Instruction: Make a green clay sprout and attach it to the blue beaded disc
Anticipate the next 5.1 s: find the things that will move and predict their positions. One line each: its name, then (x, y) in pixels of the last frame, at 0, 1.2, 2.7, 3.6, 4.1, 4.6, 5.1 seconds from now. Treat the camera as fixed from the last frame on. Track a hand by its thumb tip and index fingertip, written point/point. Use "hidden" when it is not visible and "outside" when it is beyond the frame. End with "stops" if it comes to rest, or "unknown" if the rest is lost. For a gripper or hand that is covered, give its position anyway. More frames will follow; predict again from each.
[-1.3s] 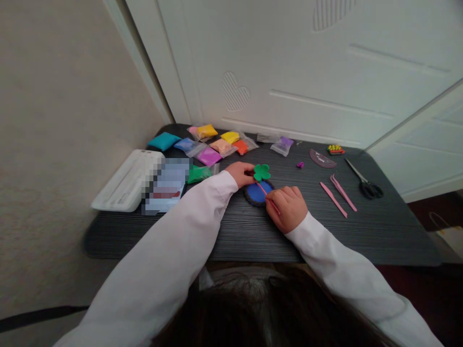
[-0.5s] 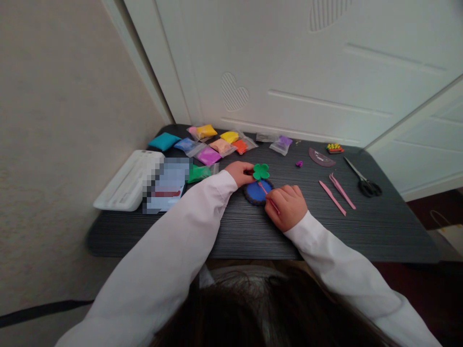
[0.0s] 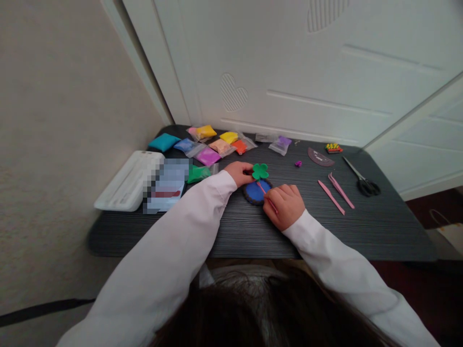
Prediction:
thin pink sculpting tool: (268, 196) (269, 196) (318, 188) stops
left hand: (258, 180)/(260, 175) (259, 182)/(260, 175) (259, 181)/(258, 175) (259, 180)/(258, 174) (260, 181)/(259, 174) (255, 181)/(256, 174) (252, 174)/(250, 170)
right hand: (267, 200)/(266, 201) (269, 200)/(268, 200) (319, 191)/(315, 188) (321, 192)/(316, 188) (321, 192)/(317, 188) (313, 191)/(307, 186) (271, 189)/(265, 176)

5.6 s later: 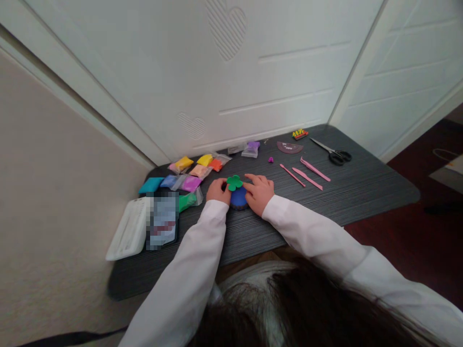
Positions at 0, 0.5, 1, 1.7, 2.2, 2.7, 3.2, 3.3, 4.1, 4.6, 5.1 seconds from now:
bag of green clay: (189, 200) (189, 200) (189, 200) (189, 200) (194, 203) (200, 206) (214, 212) (228, 218) (240, 216) stops
left hand: (229, 186)/(230, 183) (235, 204)/(224, 188) (242, 212)/(223, 186) (208, 207)/(206, 191) (201, 200)/(201, 195) (211, 204)/(204, 202) (220, 211)/(214, 207) (230, 218)/(227, 211) (238, 224)/(233, 207) (236, 218)/(235, 221) (235, 220)/(235, 222)
right hand: (248, 193)/(240, 185) (262, 184)/(258, 174) (248, 193)/(246, 181) (259, 186)/(256, 176) (271, 188)/(267, 182) (272, 189)/(268, 185) (267, 196)/(263, 193) (259, 208)/(254, 207) (255, 212)/(252, 213) (255, 215)/(246, 216) (248, 225)/(242, 215)

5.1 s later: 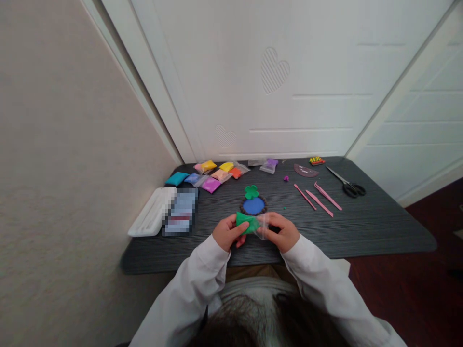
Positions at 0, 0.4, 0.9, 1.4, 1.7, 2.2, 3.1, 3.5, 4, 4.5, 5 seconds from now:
bag of green clay: (251, 225) (251, 226) (249, 223) (235, 218) (239, 219) (246, 223) (235, 216) (235, 216) (234, 216) (216, 195) (221, 191)
small piece of green clay: hidden hidden hidden (263, 224) (266, 219) (263, 225) (292, 220) (288, 211) (290, 209) (291, 208) (293, 206)
left hand: (249, 224)/(247, 226) (252, 227)/(249, 229) (253, 225)/(249, 227) (239, 218)/(234, 220) (241, 219)/(236, 221) (249, 221)/(244, 224) (238, 215)/(233, 217) (238, 215)/(233, 217) (236, 214)/(232, 216) (216, 202)/(206, 190) (216, 203)/(199, 189)
right hand: (260, 231)/(256, 220) (259, 232)/(256, 223) (257, 234)/(254, 225) (272, 226)/(270, 226) (271, 224)/(269, 217) (261, 232)/(257, 221) (295, 214)/(293, 217) (288, 204)/(289, 207) (281, 203)/(285, 202) (282, 207)/(282, 207) (292, 196)/(289, 196)

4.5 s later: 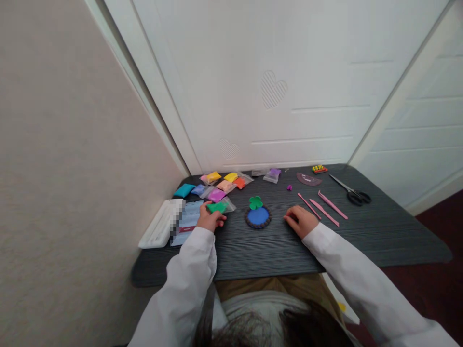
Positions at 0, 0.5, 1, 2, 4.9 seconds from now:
small piece of green clay: (295, 218) (297, 216) (294, 207) (300, 209) (277, 232)
left hand: (221, 213)/(211, 202) (221, 214)/(205, 200) (221, 213)/(208, 201) (223, 214)/(217, 209) (264, 215)/(276, 189)
right hand: (286, 217)/(286, 217) (295, 206)/(292, 206) (296, 211)/(293, 205) (303, 208)/(295, 203) (308, 232)/(327, 180)

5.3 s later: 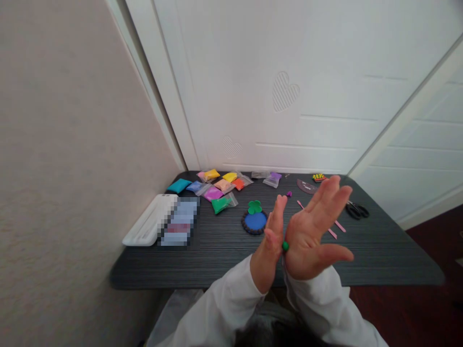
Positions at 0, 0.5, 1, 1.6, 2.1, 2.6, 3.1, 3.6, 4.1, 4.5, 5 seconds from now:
small piece of green clay: (286, 246) (286, 247) (283, 247) (283, 251) (283, 251) (265, 241) (253, 233) (265, 244) (258, 251) (257, 254) (256, 256)
left hand: (268, 227)/(280, 197) (277, 230)/(288, 207) (270, 232)/(287, 207) (272, 233)/(287, 210) (274, 237)/(287, 210) (264, 226)/(285, 209) (234, 212)/(267, 200) (230, 210)/(260, 195) (221, 209)/(253, 188) (211, 216)/(257, 191) (204, 229)/(252, 191)
right hand: (340, 264)/(351, 193) (360, 266)/(355, 187) (319, 253)/(328, 191) (333, 274)/(339, 198) (334, 263)/(330, 191) (282, 222)/(313, 188) (278, 228)/(287, 207) (265, 251)/(266, 246) (259, 256)/(276, 224) (260, 258)/(268, 221) (258, 258)/(263, 223)

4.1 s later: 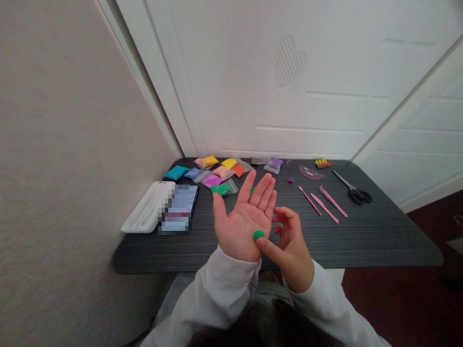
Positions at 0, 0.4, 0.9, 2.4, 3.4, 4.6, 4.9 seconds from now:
small piece of green clay: (259, 236) (258, 240) (258, 242) (254, 240) (254, 244) (264, 232) (281, 231)
left hand: (219, 194)/(254, 171) (208, 202)/(258, 173) (200, 215)/(253, 173) (191, 222)/(241, 172) (189, 222)/(239, 169) (196, 214)/(228, 172) (202, 210)/(230, 176)
right hand: (260, 241)/(278, 209) (262, 244)/(269, 206) (259, 243)/(264, 208) (263, 240)/(259, 211) (255, 235)/(254, 215) (268, 235)/(269, 232) (284, 232)/(283, 231)

